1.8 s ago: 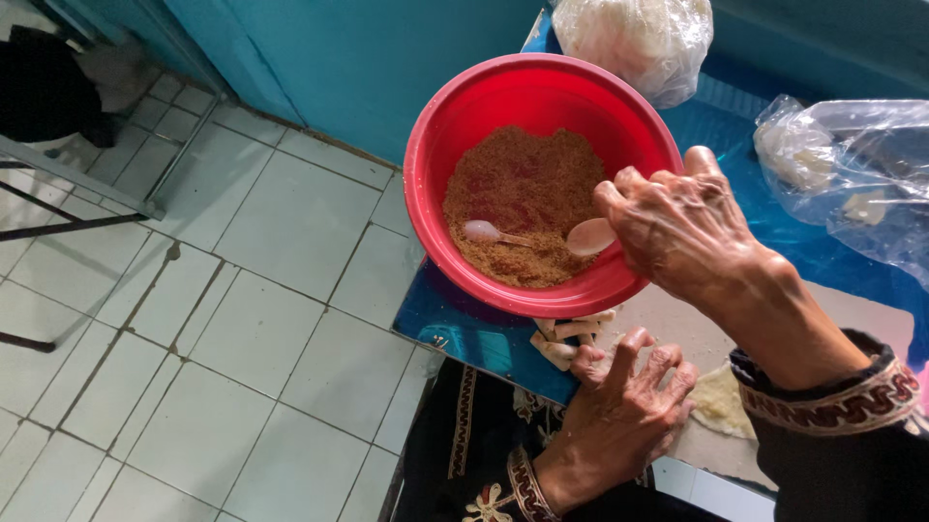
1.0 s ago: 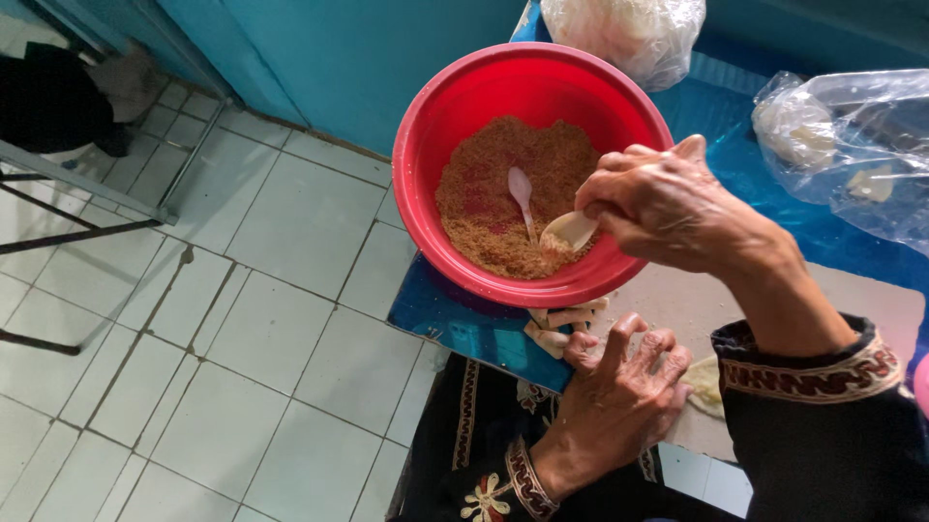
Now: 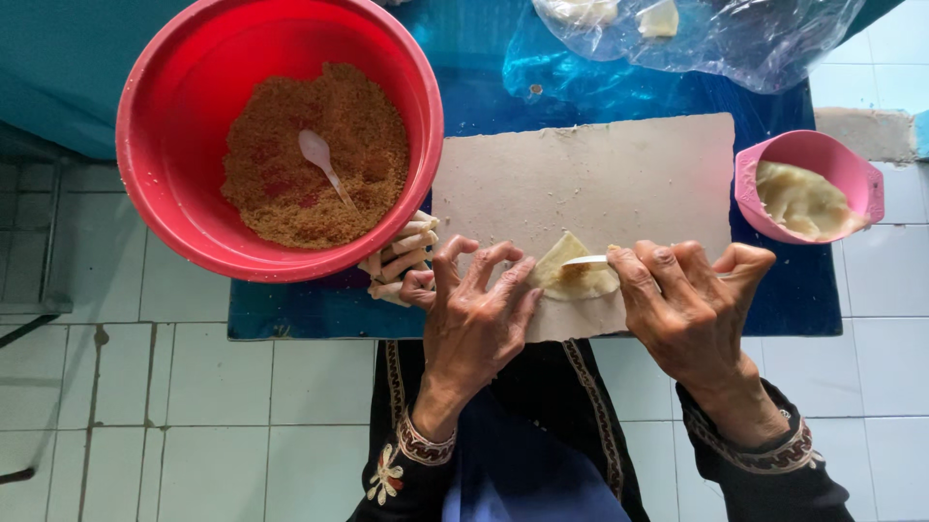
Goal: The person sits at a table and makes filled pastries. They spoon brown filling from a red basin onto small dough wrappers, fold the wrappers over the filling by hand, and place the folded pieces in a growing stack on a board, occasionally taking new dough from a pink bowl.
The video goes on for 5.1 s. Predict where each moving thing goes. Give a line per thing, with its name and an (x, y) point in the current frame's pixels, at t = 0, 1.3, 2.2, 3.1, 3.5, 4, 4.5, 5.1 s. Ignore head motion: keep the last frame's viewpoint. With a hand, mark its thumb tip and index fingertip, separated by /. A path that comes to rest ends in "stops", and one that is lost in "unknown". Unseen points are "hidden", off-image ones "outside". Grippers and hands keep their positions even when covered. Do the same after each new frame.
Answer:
cream plastic soup spoon: (588, 261) (353, 164) stops
small dough wrapper with filling: (572, 271) (546, 277) (568, 267) (568, 266) (567, 257) (566, 250) stops
left hand: (534, 295)/(531, 262) (528, 286)/(523, 280) (551, 295)/(549, 282) (551, 296)/(555, 287) (540, 284)/(548, 275) (544, 272)/(549, 268) (546, 272)/(550, 264) (545, 265)/(553, 251)
right hand: (624, 263)/(615, 252) (524, 226)/(519, 203) (586, 288)/(586, 274) (591, 303)/(583, 289) (572, 300)/(574, 275) (581, 274)/(579, 264) (578, 276)/(572, 259) (574, 260)/(571, 248)

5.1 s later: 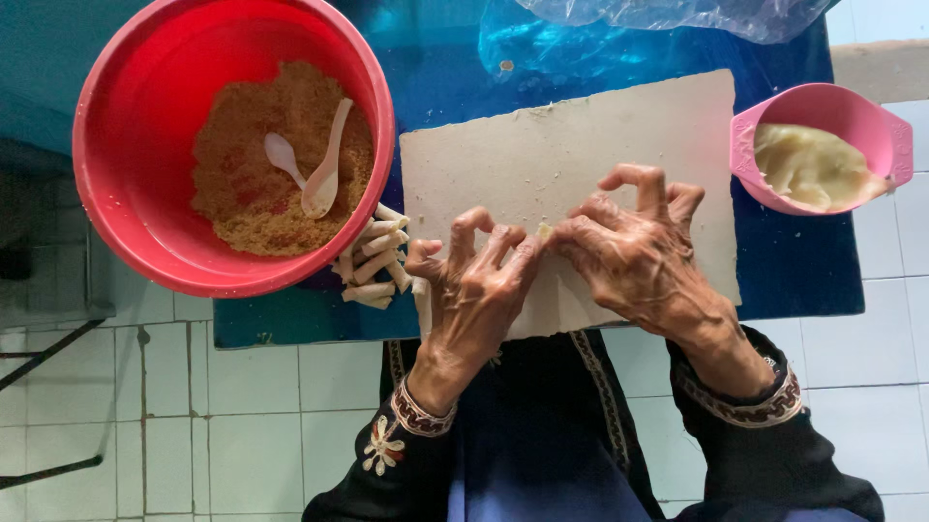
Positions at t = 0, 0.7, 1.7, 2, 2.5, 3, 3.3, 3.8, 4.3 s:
bunch of small rolled pastries: (373, 257) (373, 257) (380, 253) (358, 260) (359, 271) (343, 256) (342, 267) (407, 263) hidden
left hand: (530, 254)/(537, 240) (528, 246)/(532, 231) (389, 288)/(340, 252) (374, 288)/(337, 248) (349, 259)/(315, 223) (345, 250)/(310, 214) (322, 258)/(299, 221) (241, 374)/(260, 326) (418, 265)/(418, 278)
right hand: (560, 247)/(555, 235) (561, 236)/(560, 229) (394, 284)/(385, 199) (371, 282)/(335, 215) (357, 264)/(331, 220) (363, 250)/(337, 205) (356, 253)/(350, 226) (399, 260)/(402, 257) (356, 300)/(367, 309)

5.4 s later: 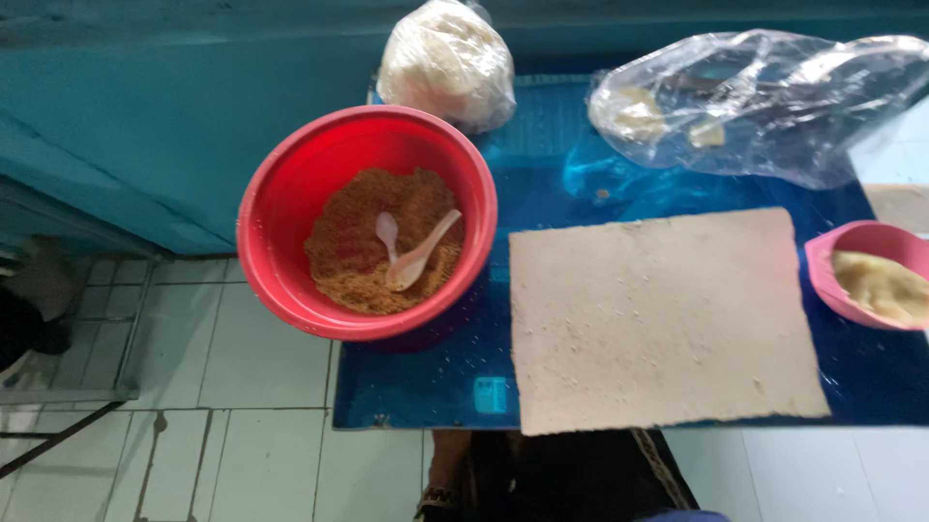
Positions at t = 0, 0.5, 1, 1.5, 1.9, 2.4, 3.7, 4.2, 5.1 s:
clear plastic bag: (755, 104) (755, 104) (733, 103) (698, 127) (698, 131) (694, 121) (680, 322) (680, 269) outside
stack of dough wrappers: (629, 115) (629, 115) (629, 115) (617, 108) (621, 105) (642, 77) (685, 349) (744, 479) (734, 480)
left hand: (478, 391)/(466, 379) (554, 413)/(536, 394) (596, 321)/(565, 270) (598, 324)/(572, 272) (597, 321)/(575, 270) (595, 318)/(573, 268) (513, 239)/(514, 244) (565, 194)/(492, 162) (586, 83)/(577, 54)
right hand: (450, 379)/(451, 382) (762, 478)/(743, 471) (809, 109)/(772, 103) (607, 122)/(607, 77) (583, 126)/(589, 76) (578, 102)/(597, 51) (787, 369)/(720, 340) (790, 483)/(735, 441) (778, 487)/(733, 456)

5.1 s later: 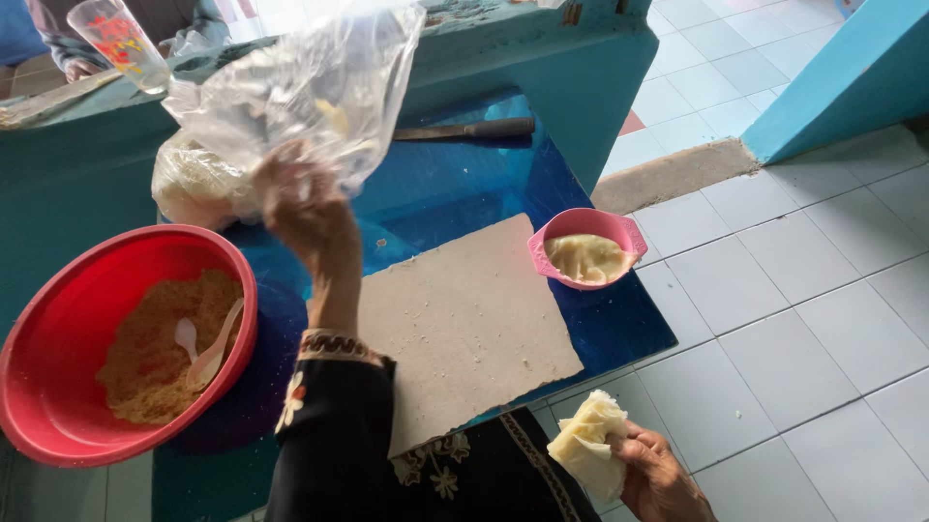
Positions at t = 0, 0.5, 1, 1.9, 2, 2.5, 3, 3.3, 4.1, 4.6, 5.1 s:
clear plastic bag: (302, 99) (404, 145) stops
stack of dough wrappers: (589, 445) (554, 412) (439, 462) outside outside (448, 508) (430, 495) (443, 493) (448, 487) (354, 382) (340, 316)
thin dough wrapper: hidden hidden hidden hidden hidden hidden hidden hidden (463, 477) (467, 375) (377, 306)
left hand: (321, 163)/(304, 143) (445, 409)/(470, 390) (434, 476)/(448, 438) outside outside (432, 506)/(439, 488) outside/(432, 469) outside/(440, 462) (452, 498)/(441, 460) (345, 391)/(329, 365) (335, 322)/(308, 303)
right hand: (619, 437)/(590, 423) (578, 405)/(554, 383) (473, 494)/(467, 460) outside outside (473, 487)/(465, 443) (453, 504)/(445, 489) (473, 485)/(468, 472) (511, 452)/(496, 464) (518, 344)/(508, 349) (447, 311)/(427, 304)

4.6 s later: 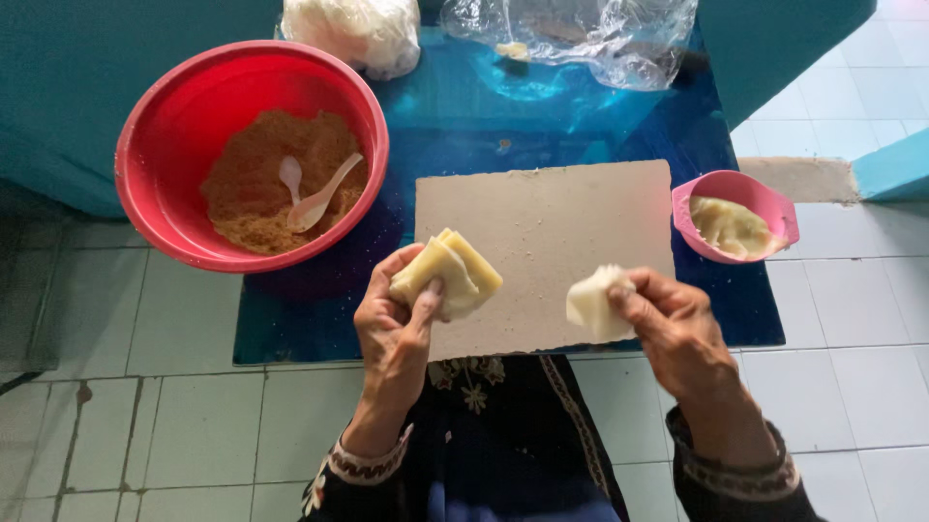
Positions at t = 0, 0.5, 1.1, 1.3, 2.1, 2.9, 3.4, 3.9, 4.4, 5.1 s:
stack of dough wrappers: (447, 276) (443, 207) (442, 194) (435, 194) (448, 198) (458, 195) (469, 200) (474, 202) (475, 204) (489, 206)
thin dough wrapper: (599, 304) (523, 212) (524, 221) (521, 227) (518, 209) (525, 207) stops
thin dough wrapper: hidden hidden hidden hidden hidden hidden (495, 192) (516, 151) (495, 199) (510, 191)
left hand: (438, 281)/(426, 251) (439, 211)/(413, 183) (433, 200)/(402, 177) (430, 202)/(393, 174) (446, 203)/(411, 180) (460, 211)/(432, 170) (479, 213)/(446, 167) (473, 206)/(449, 169) (482, 205)/(477, 188) (483, 208)/(480, 198)
right hand: (621, 292)/(604, 295) (544, 237)/(529, 224) (535, 194)/(527, 183) (517, 195)/(519, 191) (521, 181)/(521, 175) (478, 219)/(479, 194) (499, 178)/(494, 183) (528, 155)/(520, 150) (501, 189)/(490, 186) (518, 171)/(506, 172)

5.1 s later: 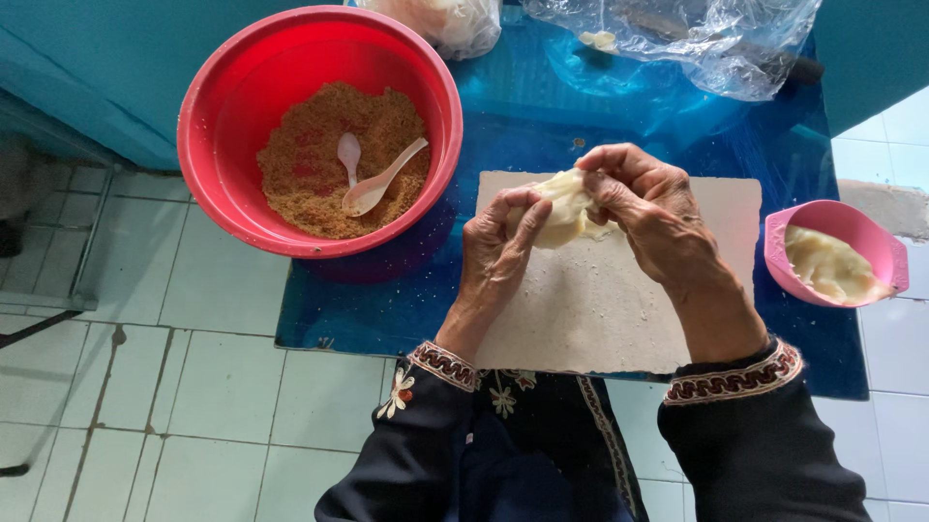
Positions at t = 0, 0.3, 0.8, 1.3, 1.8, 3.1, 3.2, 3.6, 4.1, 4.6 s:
stack of dough wrappers: (553, 209) (553, 208) (529, 208) (520, 198) (520, 187) (517, 188) (518, 187) (527, 187) (525, 192) (519, 194)
thin dough wrapper: (581, 196) (586, 207) (605, 394) (614, 394) (622, 395) hidden hidden hidden hidden hidden
thin dough wrapper: hidden hidden hidden hidden hidden hidden hidden hidden (547, 179) (624, 176)
left hand: (546, 209)/(543, 198) (537, 202)/(541, 194) (504, 196)/(513, 194) (497, 194)/(496, 182) (502, 198)/(500, 169) (513, 213)/(479, 156) (516, 211)/(481, 156) (528, 201)/(492, 154) (538, 206)/(508, 164) (516, 202)/(495, 166)
right hand: (593, 175)/(578, 174) (576, 199)/(577, 183) (624, 383)/(597, 371) (647, 411)/(623, 405) (620, 400)/(626, 379) unknown

